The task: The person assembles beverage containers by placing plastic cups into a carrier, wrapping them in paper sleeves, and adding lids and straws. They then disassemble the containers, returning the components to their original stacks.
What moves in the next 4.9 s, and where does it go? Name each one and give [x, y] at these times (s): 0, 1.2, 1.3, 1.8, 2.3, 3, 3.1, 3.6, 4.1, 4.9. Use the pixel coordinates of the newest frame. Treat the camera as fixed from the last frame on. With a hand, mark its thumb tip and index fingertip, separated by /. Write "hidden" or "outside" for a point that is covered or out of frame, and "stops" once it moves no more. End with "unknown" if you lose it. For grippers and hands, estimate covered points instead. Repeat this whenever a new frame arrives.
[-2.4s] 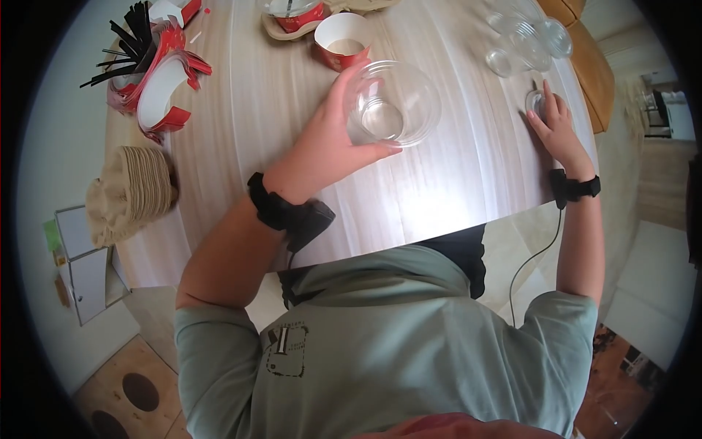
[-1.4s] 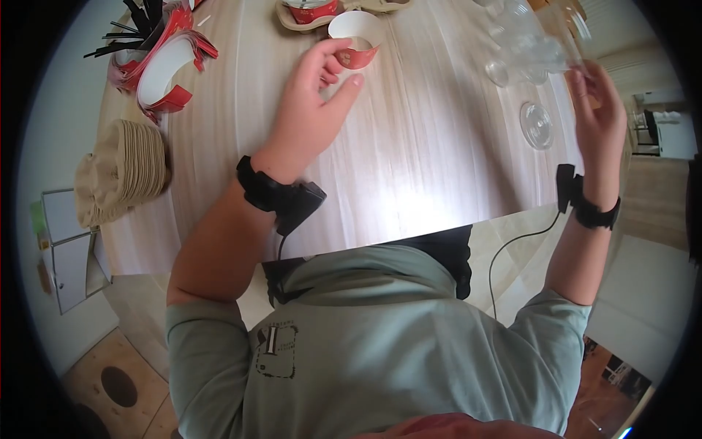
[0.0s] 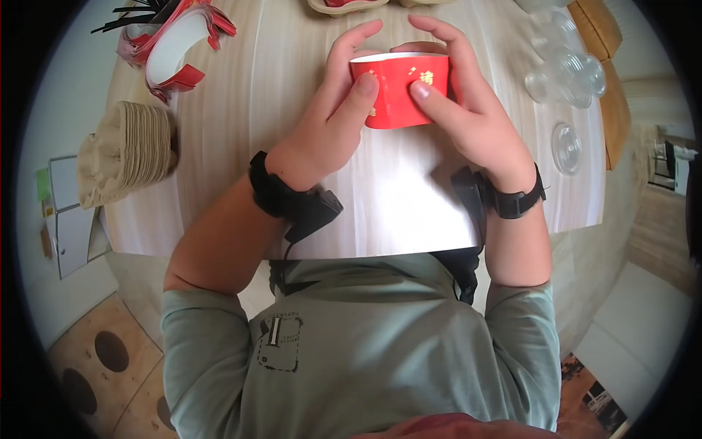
red paper cup sleeve: [400, 90] [396, 69] [390, 60] [183, 15] [179, 36] [179, 43] stops
red paper cup sleeve: [338, 2] [338, 2] [338, 2] [338, 2] [338, 2] [338, 2] [338, 2] outside [356, 2] [386, 12]
left hand: [381, 74]/[378, 30] [379, 70]/[354, 49] [372, 59]/[344, 37] [167, 28]/[160, 28] [176, 47]/[154, 54] outside outside outside outside [406, 1]/outside
right hand: [405, 87]/[413, 20] [453, 57]/[436, 17] [458, 57]/[437, 18] [482, 62]/[451, 18] [480, 62]/[456, 22] [467, 58]/[450, 25] [463, 54]/[452, 25] [453, 49]/[457, 23] [443, 51]/[454, 20] [455, 47]/[443, 26]

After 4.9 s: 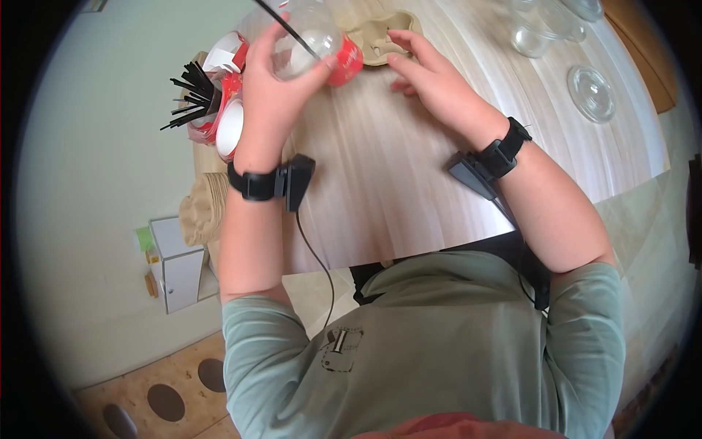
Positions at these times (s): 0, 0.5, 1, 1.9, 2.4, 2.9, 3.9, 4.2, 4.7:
clear plastic cup: [307, 46] [372, 98] [378, 115] [386, 120] [386, 119] [370, 95] [368, 88] stops
red paper cup sleeve: [341, 61] [364, 97] [370, 123] [381, 131] [377, 130] [374, 98] [379, 104] stops
clear plastic lid: [294, 35] [376, 91] [381, 109] [387, 114] [386, 95] [399, 74] [381, 45] [605, 21] [582, 83]
black straw: [283, 24] [392, 56] [403, 87] [394, 87] [394, 78] [406, 60] [430, 88] [409, 69] [356, 75]
left hand: [329, 57]/[287, 20] [402, 127]/[318, 55] [399, 137]/[373, 87] [400, 148]/[381, 105] [398, 151]/[385, 101] [392, 122]/[347, 72] [378, 131]/[378, 118] [369, 128]/[368, 115] [361, 127]/[359, 118]
right hand: [387, 63]/[388, 46] [372, 88]/[360, 63] [381, 141]/[345, 81] [389, 141]/[352, 93] [376, 149]/[353, 76] [398, 76]/[392, 2] [532, 169]/outside unknown

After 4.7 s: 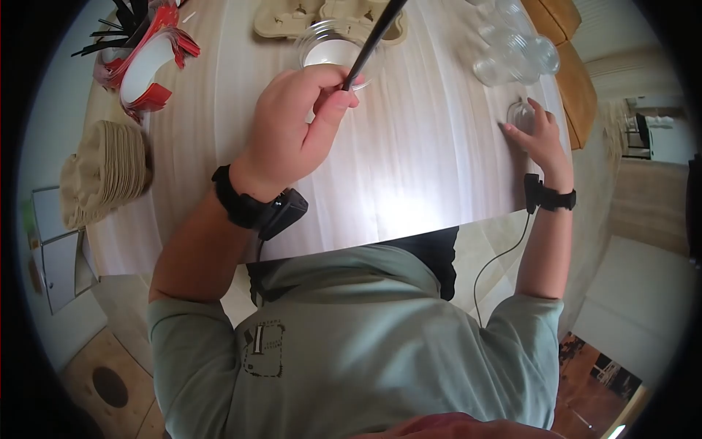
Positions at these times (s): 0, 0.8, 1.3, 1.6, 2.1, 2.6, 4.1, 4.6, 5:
clear plastic cup: [336, 53] [336, 53] [336, 53] [336, 53] [336, 53] [336, 53] [332, 73] [334, 69] [337, 69]
red paper cup sleeve: [332, 58] [332, 58] [332, 58] [332, 58] [332, 58] [332, 58] [341, 96] stops
black straw: [375, 38] [300, 8] hidden hidden [90, 41] hidden hidden hidden hidden
left hand: [347, 95]/[351, 85] [306, 47]/[302, 4] unknown
right hand: [507, 126]/[532, 99] [476, 85]/[486, 59] [429, 42]/[419, 33] [427, 43]/[417, 36] [418, 47]/[411, 43] [412, 52]/[401, 39] [351, 91]/[354, 39] [353, 106]/[367, 44] [357, 102]/[370, 33]

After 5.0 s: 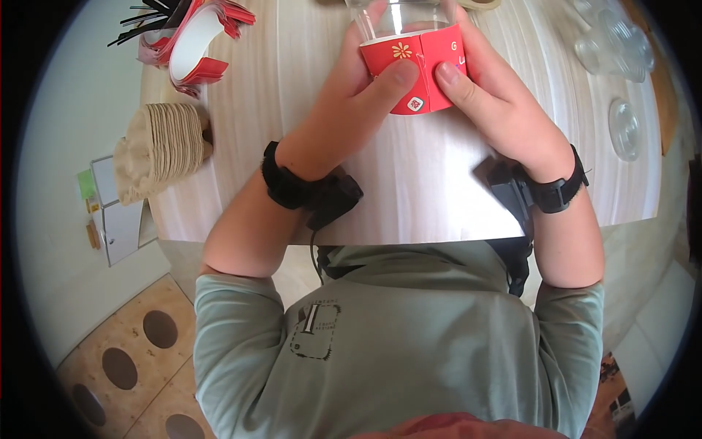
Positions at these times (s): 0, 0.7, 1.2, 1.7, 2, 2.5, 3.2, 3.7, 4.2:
clear plastic cup: [407, 35] [411, 38] [417, 36] [417, 36] [430, 42] [446, 43] hidden [633, 48] [636, 50]
red paper cup sleeve: [415, 70] [416, 70] [421, 70] [423, 70] [428, 74] [433, 64] [436, 59] [442, 63] [432, 52]
left hand: [435, 72]/[393, 2] [404, 62]/[391, 4] [407, 65]/[375, 11] [405, 54]/[382, 6] [412, 70]/outside [433, 106]/[421, 20] [436, 125]/[425, 24] [433, 121]/[424, 53] [382, 81]/[418, 28]
right hand: [431, 80]/outside [439, 71]/outside [431, 69]/outside [441, 61]/outside [466, 66]/outside [448, 98]/[462, 3] unknown

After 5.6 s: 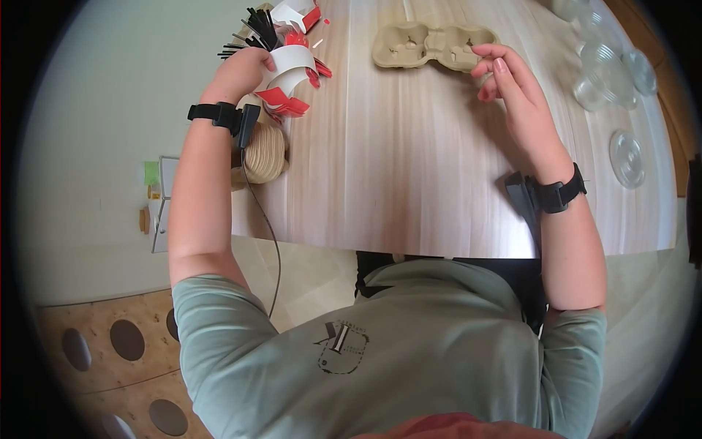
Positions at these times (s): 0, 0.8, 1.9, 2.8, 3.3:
red paper cup sleeve: [291, 60] [290, 61] [295, 76] [284, 83] [284, 83]
left hand: [253, 68]/[268, 65] [261, 63]/[273, 60] [273, 79]/[278, 73] [377, 42]/[352, 27] [366, 48]/[362, 35]
right hand: [492, 61]/[472, 53] [489, 64]/[467, 60] [481, 68]/[460, 68] [498, 61]/[501, 51] [498, 57]/[481, 50]

